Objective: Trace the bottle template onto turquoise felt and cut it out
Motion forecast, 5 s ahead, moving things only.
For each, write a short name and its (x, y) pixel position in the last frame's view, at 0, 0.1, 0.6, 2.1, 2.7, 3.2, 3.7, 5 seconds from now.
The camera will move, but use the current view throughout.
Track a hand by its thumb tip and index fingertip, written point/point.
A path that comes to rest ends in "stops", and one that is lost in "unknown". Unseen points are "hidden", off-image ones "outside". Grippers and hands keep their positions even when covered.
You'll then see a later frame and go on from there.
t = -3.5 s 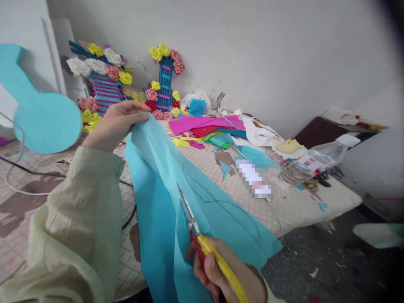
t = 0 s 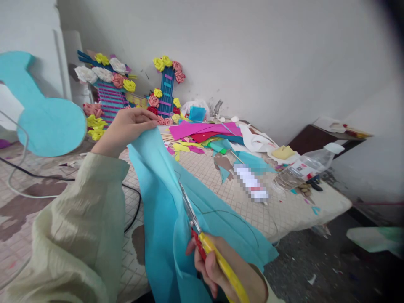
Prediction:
scissors with red and yellow handles: (199, 232) (199, 232) (197, 234) (191, 223) (192, 225) (191, 219) (191, 219) (187, 216)
left hand: (160, 124)/(159, 120) (160, 124)/(159, 121) (158, 124)/(157, 121) (158, 122)/(156, 120) (149, 120)/(152, 118) (153, 125)/(158, 116) stops
right hand: (204, 252)/(190, 258) (204, 252)/(191, 259) (200, 257)/(192, 265) (202, 235)/(181, 252) (203, 244)/(182, 258) (204, 232)/(181, 251) (201, 234)/(182, 249) (196, 232)/(179, 247)

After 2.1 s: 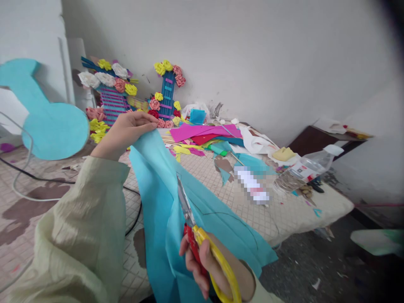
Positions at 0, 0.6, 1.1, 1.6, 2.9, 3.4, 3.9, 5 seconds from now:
scissors with red and yellow handles: (192, 226) (193, 227) (192, 221) (192, 221) (189, 218) (190, 216) (190, 216) (194, 214)
left hand: (159, 126)/(158, 123) (151, 124)/(153, 122) (155, 129)/(160, 119) (155, 129)/(160, 122) (155, 127)/(159, 121) (153, 122)/(156, 114) (153, 122)/(157, 113) (154, 124)/(158, 117)
right hand: (203, 237)/(182, 254) (205, 246)/(183, 261) (205, 235)/(182, 254) (202, 236)/(184, 252) (197, 234)/(181, 250) (206, 232)/(179, 249) (206, 236)/(181, 251) (210, 223)/(182, 250)

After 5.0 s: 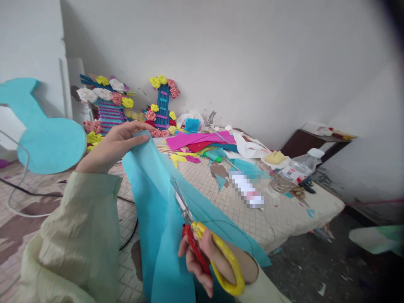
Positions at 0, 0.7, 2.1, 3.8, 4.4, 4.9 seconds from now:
scissors with red and yellow handles: (190, 221) (188, 215) (188, 217) hidden (287, 248) (243, 193)
turquoise felt sheet with traced outline: (189, 214) (190, 212) (191, 213) (213, 254) stops
left hand: (151, 137)/(154, 131) (153, 140)/(159, 131) (152, 143)/(158, 133) (211, 221)/(216, 216) (167, 202)/(172, 199) (139, 220)/(146, 214)
right hand: (205, 228)/(180, 258) (204, 223)/(176, 250) (203, 222)/(174, 254) unknown

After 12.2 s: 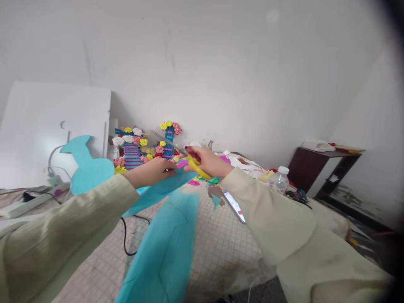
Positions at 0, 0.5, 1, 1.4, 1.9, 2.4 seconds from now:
scissors with red and yellow handles: (191, 161) (188, 156) (191, 163) (194, 178) (205, 172) (205, 187)
long turquoise felt strip: (161, 188) (151, 202) (158, 193) (167, 191) (162, 189) (178, 193)
left hand: (174, 174)/(178, 174) (161, 184)/(161, 184) unknown
right hand: (185, 169)/(189, 161) (188, 166)/(191, 160) (193, 167)/(194, 164) (195, 179)/(196, 174) (206, 177)/(207, 173) (209, 189)/(208, 185)

